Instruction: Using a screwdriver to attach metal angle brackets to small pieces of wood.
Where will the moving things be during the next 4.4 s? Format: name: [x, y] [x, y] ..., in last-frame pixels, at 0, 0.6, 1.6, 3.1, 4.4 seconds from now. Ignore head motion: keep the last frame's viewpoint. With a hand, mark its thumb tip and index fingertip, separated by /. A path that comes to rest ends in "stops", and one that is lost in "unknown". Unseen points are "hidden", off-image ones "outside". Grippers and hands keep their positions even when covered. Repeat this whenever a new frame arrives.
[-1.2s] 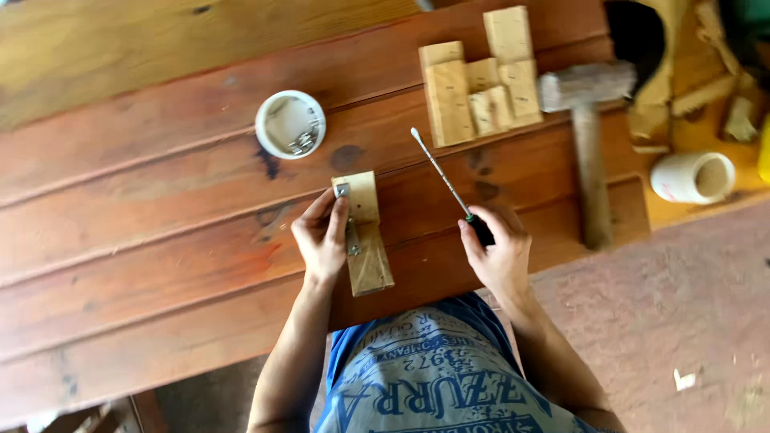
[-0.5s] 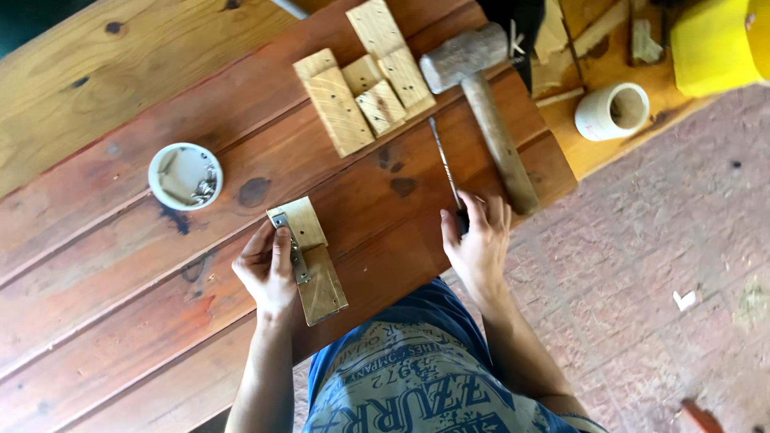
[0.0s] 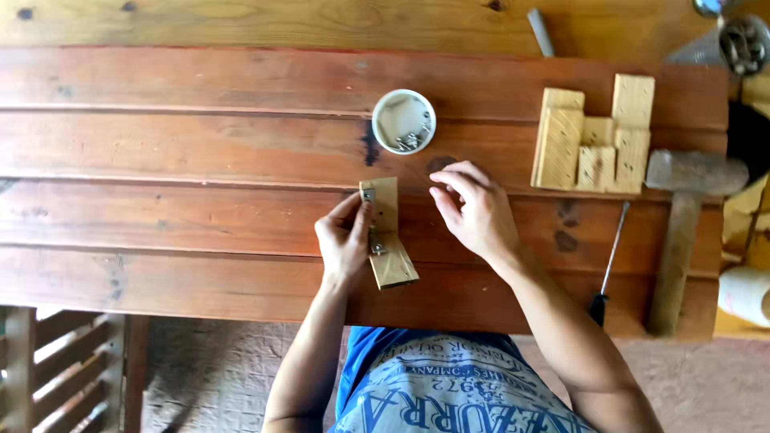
L-shaped wood assembly with metal bracket: [385, 233] [377, 230] [379, 235] [378, 236] [389, 258]
right hand: [437, 188]/[432, 181] [402, 141]/[395, 140] [392, 149]/[395, 149] [403, 217]/[397, 213] [366, 206]/[382, 219]

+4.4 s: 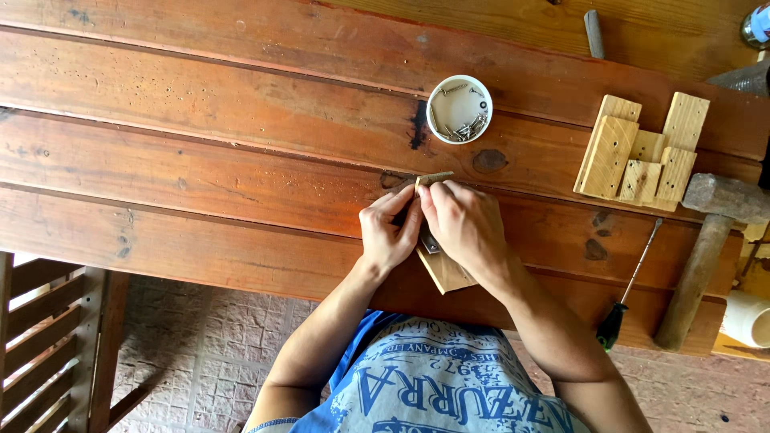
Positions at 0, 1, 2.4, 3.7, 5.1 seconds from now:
screwdriver with black and green handle: [629, 285] [629, 285] [694, 295] [546, 270] [532, 259]
L-shaped wood assembly with metal bracket: [436, 247] [439, 251] [583, 285] [456, 251] [450, 252]
left hand: [420, 202]/[420, 187] [424, 205]/[428, 189] [590, 248]/[585, 262] [456, 212]/[457, 196] [447, 213]/[446, 195]
right hand: [421, 190]/[433, 206] [427, 205]/[438, 207] [622, 317]/[644, 305] [545, 288]/[547, 276] [534, 279]/[542, 251]

